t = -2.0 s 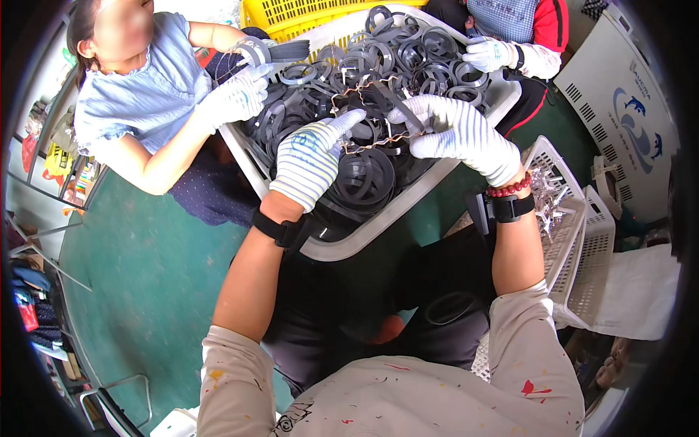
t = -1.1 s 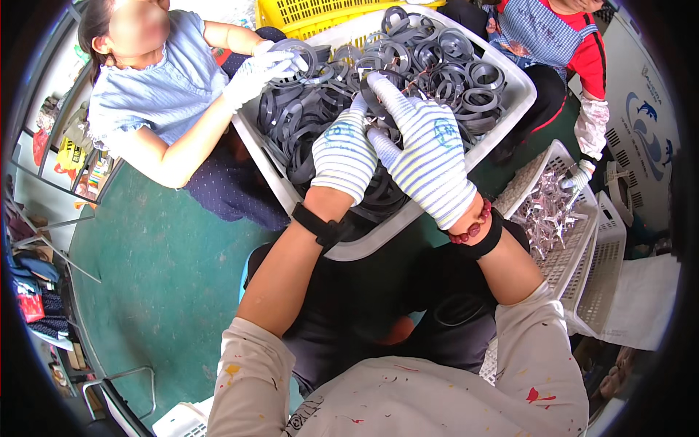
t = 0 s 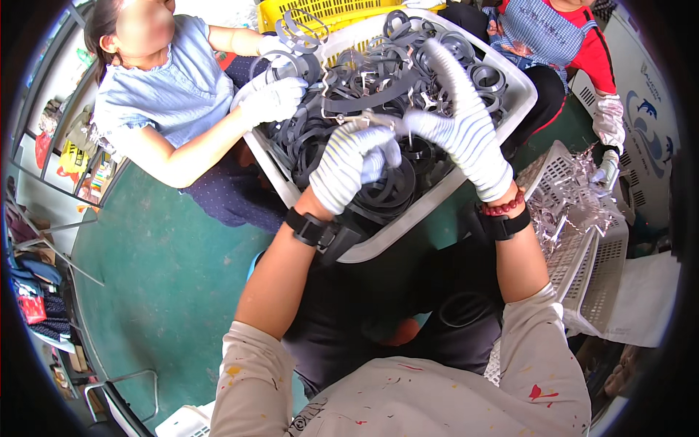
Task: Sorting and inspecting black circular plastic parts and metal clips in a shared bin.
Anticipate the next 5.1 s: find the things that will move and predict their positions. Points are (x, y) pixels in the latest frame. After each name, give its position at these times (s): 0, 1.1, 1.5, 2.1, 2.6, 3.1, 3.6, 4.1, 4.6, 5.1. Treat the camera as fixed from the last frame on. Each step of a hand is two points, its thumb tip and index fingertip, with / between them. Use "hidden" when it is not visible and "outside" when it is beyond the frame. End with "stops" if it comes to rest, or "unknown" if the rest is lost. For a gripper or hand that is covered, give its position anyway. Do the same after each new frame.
wavy metal clip rack: (369, 93) (375, 108) (362, 115) (280, 140) (313, 141) (402, 140) (387, 134) (367, 131) (351, 105) (360, 103)
black plastic ring: (374, 98) (377, 115) (354, 110) (278, 144) (309, 151) (377, 151) (358, 143) (341, 148) (339, 126) (354, 127)
black plastic ring: hidden hidden hidden hidden hidden (442, 109) (409, 112) (374, 112) (356, 103) (366, 101)
left hand: (385, 128)/(400, 133) (395, 155)/(404, 146) (377, 149)/(395, 151) (303, 156)/(318, 151) (328, 160)/(338, 154) (369, 160)/(368, 149) (350, 150)/(348, 148) (342, 160)/(347, 157) (354, 132)/(361, 122) (376, 140)/(388, 142)
right hand: (405, 120)/(427, 51) (377, 137)/(397, 106) (382, 141)/(391, 89) (370, 184)/(384, 173) (384, 148)/(381, 154) (440, 109)/(432, 101) (418, 139)/(413, 116) (401, 151)/(401, 122) (399, 132)/(405, 60) (409, 112)/(402, 89)

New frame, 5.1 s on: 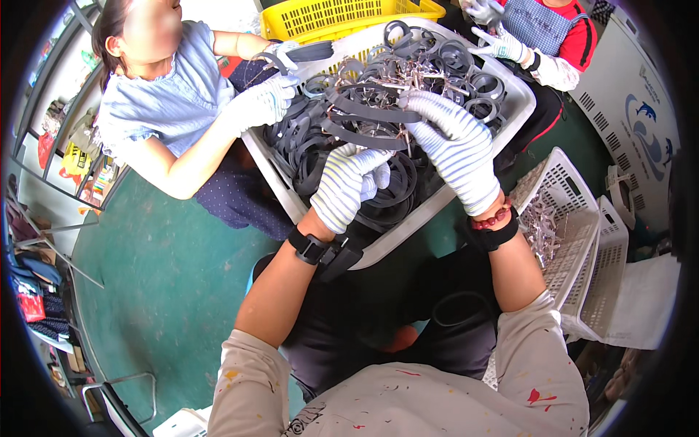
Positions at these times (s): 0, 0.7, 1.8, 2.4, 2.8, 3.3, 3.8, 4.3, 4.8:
wavy metal clip rack: (370, 114) (374, 117) (337, 118) (390, 132) (387, 131) (379, 130) (374, 124) (383, 113) (481, 296)
black plastic ring: (364, 137) (368, 143) (332, 137) (369, 153) (363, 151) (358, 149) (365, 158) (382, 148) hidden
black plastic ring: (376, 111) (377, 105) (339, 113) (392, 136) (387, 137) (381, 134) (373, 130) (384, 120) hidden
black plastic ring: hidden hidden hidden (431, 104) (420, 126) (397, 117) (381, 103) (386, 92) hidden
left hand: (384, 149)/(396, 151) (378, 156)/(402, 165) (351, 158)/(354, 149) (368, 172)/(377, 155) (366, 171)/(367, 161) (362, 169)/(361, 159) (381, 172)/(384, 177) (394, 154)/(400, 131) (400, 161)/(402, 139)
right hand: (417, 123)/(410, 100) (422, 122)/(414, 96) (409, 135)/(412, 134) (438, 111)/(430, 99) (438, 142)/(429, 118) (416, 141)/(405, 114) (447, 112)/(435, 99) (384, 193)/(377, 175) (553, 113)/(538, 116)

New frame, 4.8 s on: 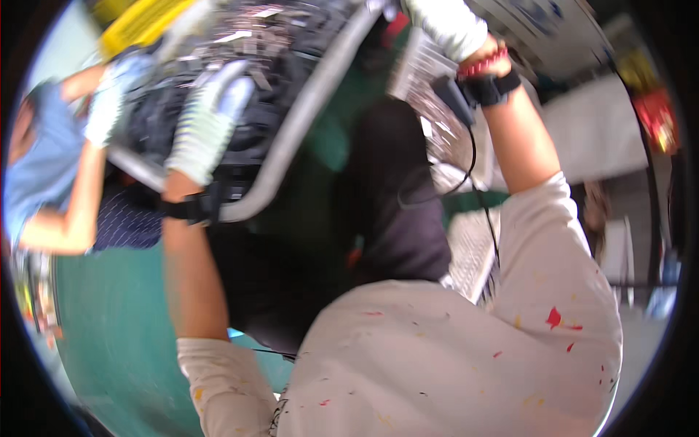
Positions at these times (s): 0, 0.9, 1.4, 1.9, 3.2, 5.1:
wavy metal clip rack: (396, 181) (485, 261) hidden hidden hidden hidden
left hand: (244, 87)/(242, 70) (232, 82)/(231, 64) (261, 104)/(257, 88) (285, 107)/(282, 89) (264, 95)/(256, 83) (200, 124)/(200, 124)
right hand: outside (476, 273)/(480, 270) (445, 151)/(445, 145) (541, 215)/(533, 213) outside outside/(228, 4)

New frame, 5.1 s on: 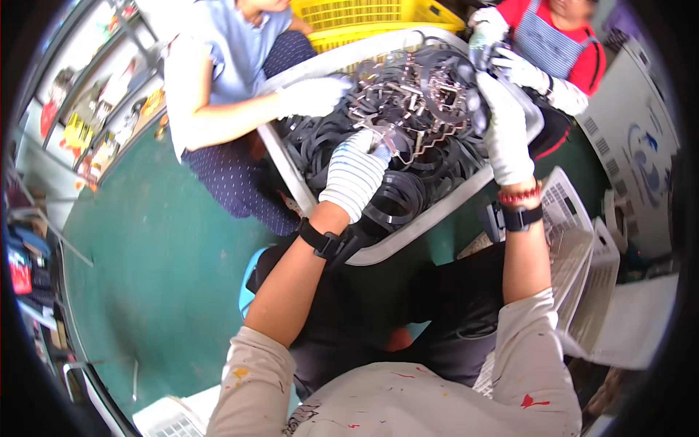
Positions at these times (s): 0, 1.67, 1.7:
wavy metal clip rack: (415, 126) (395, 107) (394, 109)
black plastic ring: (452, 93) (394, 95) (392, 97)
left hand: (384, 147)/(382, 146) (404, 144)/(421, 157) (399, 141)/(416, 153)
right hand: (485, 75)/(466, 75) (406, 149)/(420, 78) (402, 151)/(415, 84)

